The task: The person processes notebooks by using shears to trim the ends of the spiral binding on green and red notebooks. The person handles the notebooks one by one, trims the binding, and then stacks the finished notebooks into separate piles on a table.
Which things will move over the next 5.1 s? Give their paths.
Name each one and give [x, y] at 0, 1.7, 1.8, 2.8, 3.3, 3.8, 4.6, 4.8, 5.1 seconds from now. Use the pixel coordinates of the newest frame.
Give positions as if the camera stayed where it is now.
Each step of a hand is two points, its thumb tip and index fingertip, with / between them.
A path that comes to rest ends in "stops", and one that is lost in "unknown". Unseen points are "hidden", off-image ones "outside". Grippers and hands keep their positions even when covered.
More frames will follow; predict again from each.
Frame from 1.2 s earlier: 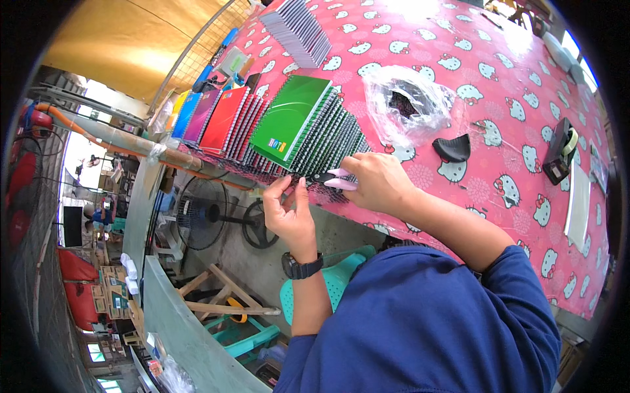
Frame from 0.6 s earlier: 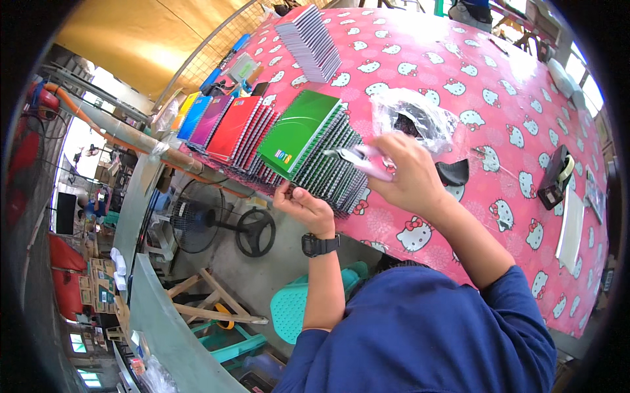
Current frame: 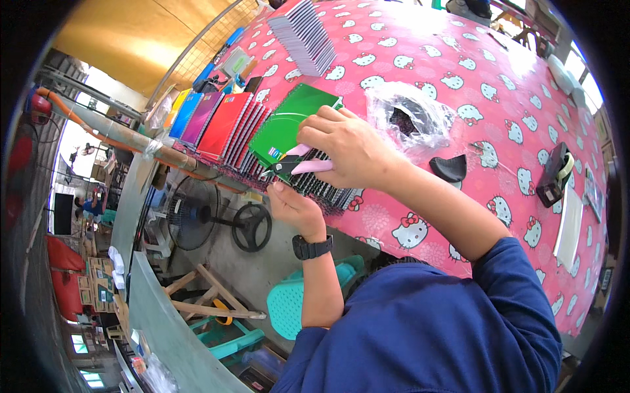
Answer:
pink-handled cutting shears: [298, 163] [448, 153] [449, 156] [346, 186] [352, 184] [343, 189] [345, 188] stops
clear plastic bag of black wire clippings: [409, 119] [410, 127] [412, 126] [400, 132] stops
left hand: [276, 182]/[288, 179] [409, 147]/[396, 120] [414, 159]/[406, 133] [316, 196]/[305, 188] stops
right hand: [308, 169]/[306, 143] [440, 142]/[434, 137] [449, 141]/[440, 134] [355, 194]/[355, 174] [357, 194]/[358, 176] [352, 200]/[355, 175] [351, 197]/[356, 177] [350, 200]/[360, 186] [352, 196]/[358, 178]

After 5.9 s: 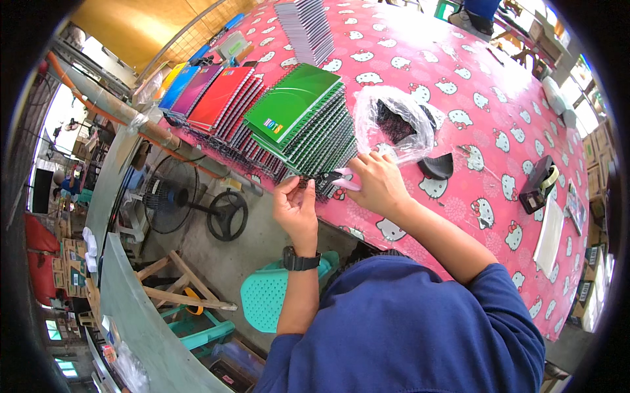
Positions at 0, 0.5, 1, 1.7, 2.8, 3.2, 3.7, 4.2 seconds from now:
pink-handled cutting shears: [339, 178] [347, 182] [370, 205] [343, 179] [340, 185] stops
left hand: [311, 183]/[297, 179] [303, 184]/[291, 180] [367, 160]/[363, 148] [318, 192]/[303, 182] [316, 191]/[306, 184] stops
right hand: [342, 186]/[352, 169] [350, 194]/[357, 185] [372, 215]/[373, 200] [346, 189]/[352, 169] [342, 194]/[356, 182] [343, 191]/[356, 178] [349, 194]/[358, 176] [352, 199]/[359, 184]

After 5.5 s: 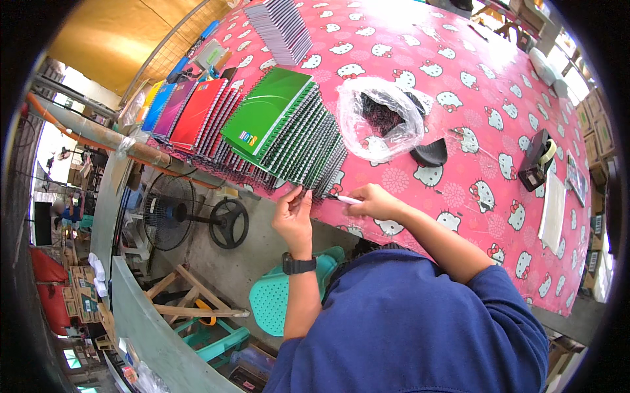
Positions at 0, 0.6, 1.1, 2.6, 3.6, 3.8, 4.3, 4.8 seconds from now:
pink-handled cutting shears: [345, 198] [408, 188] [406, 192] [342, 189] stops
left hand: [307, 194]/[297, 188] [351, 203]/[347, 196] [350, 201]/[348, 186] [319, 197]/[308, 191] stops
right hand: [348, 211]/[352, 207] [406, 199]/[412, 181] [405, 202]/[412, 182] [351, 198]/[347, 177] [350, 196]/[350, 176] [349, 197]/[349, 178] [351, 200]/[353, 187] [346, 197]/[348, 184]

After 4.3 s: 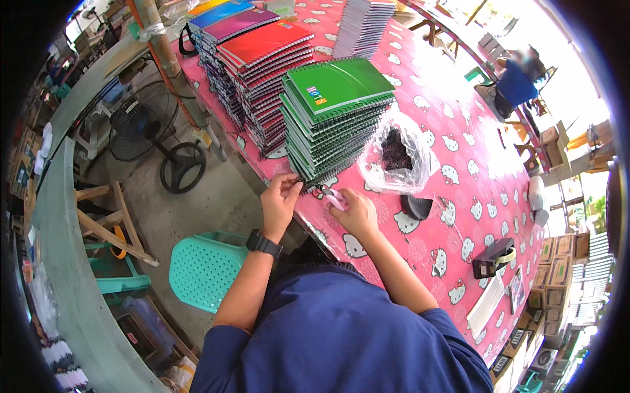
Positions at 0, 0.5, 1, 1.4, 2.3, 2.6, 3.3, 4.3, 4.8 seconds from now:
pink-handled cutting shears: [333, 196] [328, 195] [324, 195] [326, 198] [325, 200] [323, 197] [318, 197] [365, 224] [327, 195]
left hand: [300, 184]/[295, 177] [303, 186]/[298, 179] [302, 187]/[296, 180] [297, 185]/[290, 176] [302, 189]/[299, 184] [302, 190]/[295, 188] [299, 190]/[291, 187] [350, 220]/[351, 205] [306, 193]/[299, 185]
right hand: [331, 208]/[339, 197] [329, 202]/[337, 192] [327, 206]/[336, 191] [326, 208]/[334, 195] [323, 211]/[331, 200] [326, 209]/[336, 192] [318, 204]/[326, 196] [357, 231]/[365, 219] [331, 208]/[339, 192]

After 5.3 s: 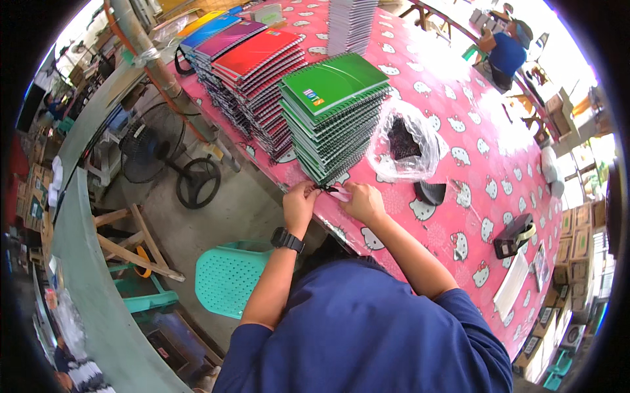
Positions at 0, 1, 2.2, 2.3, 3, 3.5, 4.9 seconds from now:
pink-handled cutting shears: [337, 193] [343, 192] [337, 195] [337, 194] [402, 216] [396, 217] [338, 162]
clear plastic bag of black wire clippings: [405, 141] [405, 141] [405, 141] [405, 141] [405, 141] [403, 142] [422, 140]
left hand: [318, 189]/[312, 184] [323, 191]/[315, 190] [319, 192]/[311, 190] [319, 192]/[311, 189] [317, 199]/[315, 205] [389, 163]/[379, 147] [297, 109]/[310, 87]
right hand: [342, 204]/[348, 192] [347, 204]/[354, 186] [341, 202]/[350, 196] [342, 202]/[350, 196] [399, 226]/[407, 217] [396, 229]/[399, 218] [340, 187]/[339, 151]

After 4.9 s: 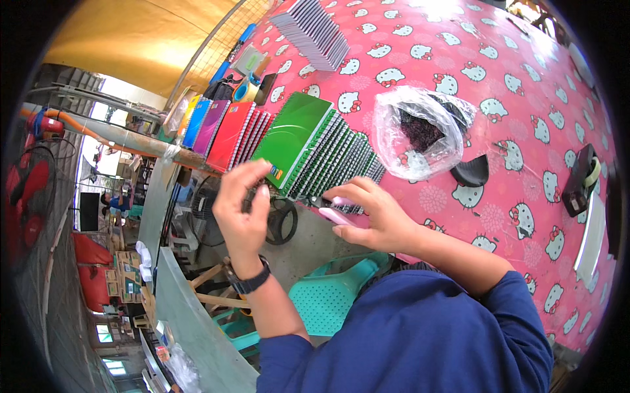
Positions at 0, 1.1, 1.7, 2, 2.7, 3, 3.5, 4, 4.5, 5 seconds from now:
pink-handled cutting shears: [332, 208] [337, 211] [343, 213] [336, 205] [337, 215] [342, 215] [346, 215] [345, 217] [343, 214] [353, 217]
left hand: [269, 186]/[268, 161] [319, 167]/[278, 99] [317, 167]/[278, 100] [318, 166]/[279, 100] [318, 167]/[279, 102] [318, 167]/[278, 101] [316, 167]/[278, 101] [319, 163]/[272, 101] [321, 96]/[326, 107] [316, 85]/[326, 104]
right hand: [343, 230]/[329, 197] [347, 225]/[331, 203] [352, 228]/[336, 202] [347, 217]/[335, 199] [347, 228]/[336, 209] [349, 227]/[339, 207] [355, 230]/[340, 207] [352, 232]/[340, 215] [350, 226]/[341, 206] [360, 229]/[350, 205]

